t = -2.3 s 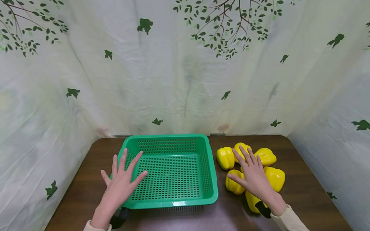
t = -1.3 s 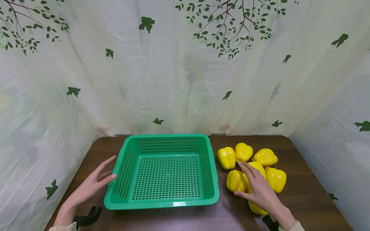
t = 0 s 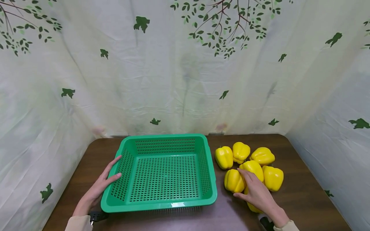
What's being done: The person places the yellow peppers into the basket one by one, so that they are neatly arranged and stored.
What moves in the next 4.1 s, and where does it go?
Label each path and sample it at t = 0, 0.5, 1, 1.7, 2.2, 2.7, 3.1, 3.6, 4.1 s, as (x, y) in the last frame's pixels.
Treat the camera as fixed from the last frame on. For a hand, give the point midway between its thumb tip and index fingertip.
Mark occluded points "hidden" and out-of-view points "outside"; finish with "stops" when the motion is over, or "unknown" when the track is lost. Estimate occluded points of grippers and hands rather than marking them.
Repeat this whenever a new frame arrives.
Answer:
yellow bell pepper: (234, 181) (234, 181) (234, 181) (230, 170) (217, 166) (202, 165) (185, 167) (172, 165) (162, 162)
right hand: (230, 181) (230, 182) (230, 181) (226, 171) (213, 166) (197, 165) (181, 166) (168, 164) (158, 162)

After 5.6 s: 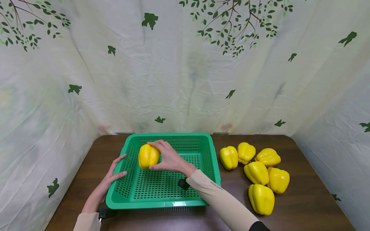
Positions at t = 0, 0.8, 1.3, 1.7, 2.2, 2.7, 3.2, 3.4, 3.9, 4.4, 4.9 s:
right hand: (143, 156) (140, 155) (140, 156) (140, 157) (141, 158) (140, 157) (143, 155) (146, 152) (153, 147) (168, 143) (187, 140)

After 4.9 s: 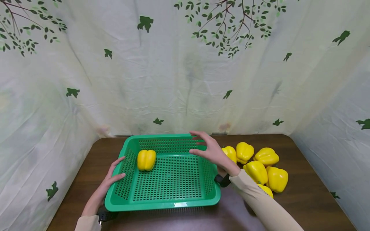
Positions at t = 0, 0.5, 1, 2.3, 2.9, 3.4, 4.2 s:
right hand: (185, 141) (203, 141) (216, 147) (222, 156) (221, 159) (222, 159) (224, 152)

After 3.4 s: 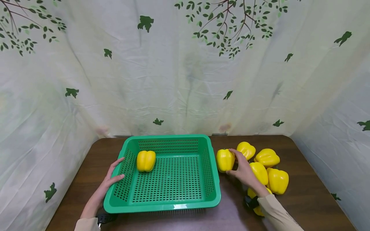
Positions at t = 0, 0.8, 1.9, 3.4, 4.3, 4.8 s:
yellow bell pepper: (225, 160) (227, 153) (217, 149) (191, 146) (173, 152) (168, 155)
right hand: (223, 160) (224, 153) (214, 148) (188, 146) (170, 150) (164, 152)

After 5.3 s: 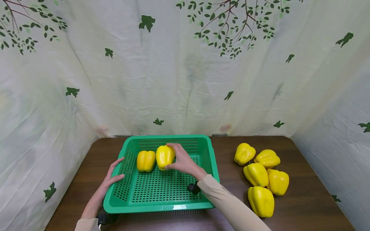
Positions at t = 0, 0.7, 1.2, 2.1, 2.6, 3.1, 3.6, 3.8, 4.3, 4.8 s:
right hand: (160, 155) (159, 157) (158, 159) (162, 155) (167, 150) (177, 145) (193, 143) (199, 143) (213, 144) (222, 144)

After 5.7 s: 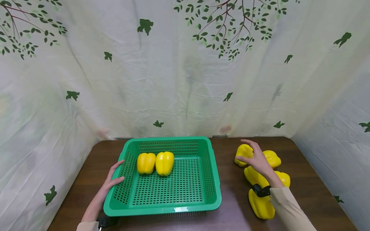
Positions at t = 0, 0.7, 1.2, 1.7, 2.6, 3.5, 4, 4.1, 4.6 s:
yellow bell pepper: (244, 155) (243, 155) (237, 159) (234, 159) (234, 157) (230, 150) (224, 148) (222, 148) (211, 148)
right hand: (234, 148) (236, 152) (230, 156) (226, 159) (226, 157) (223, 150) (217, 148) (215, 148) (205, 149)

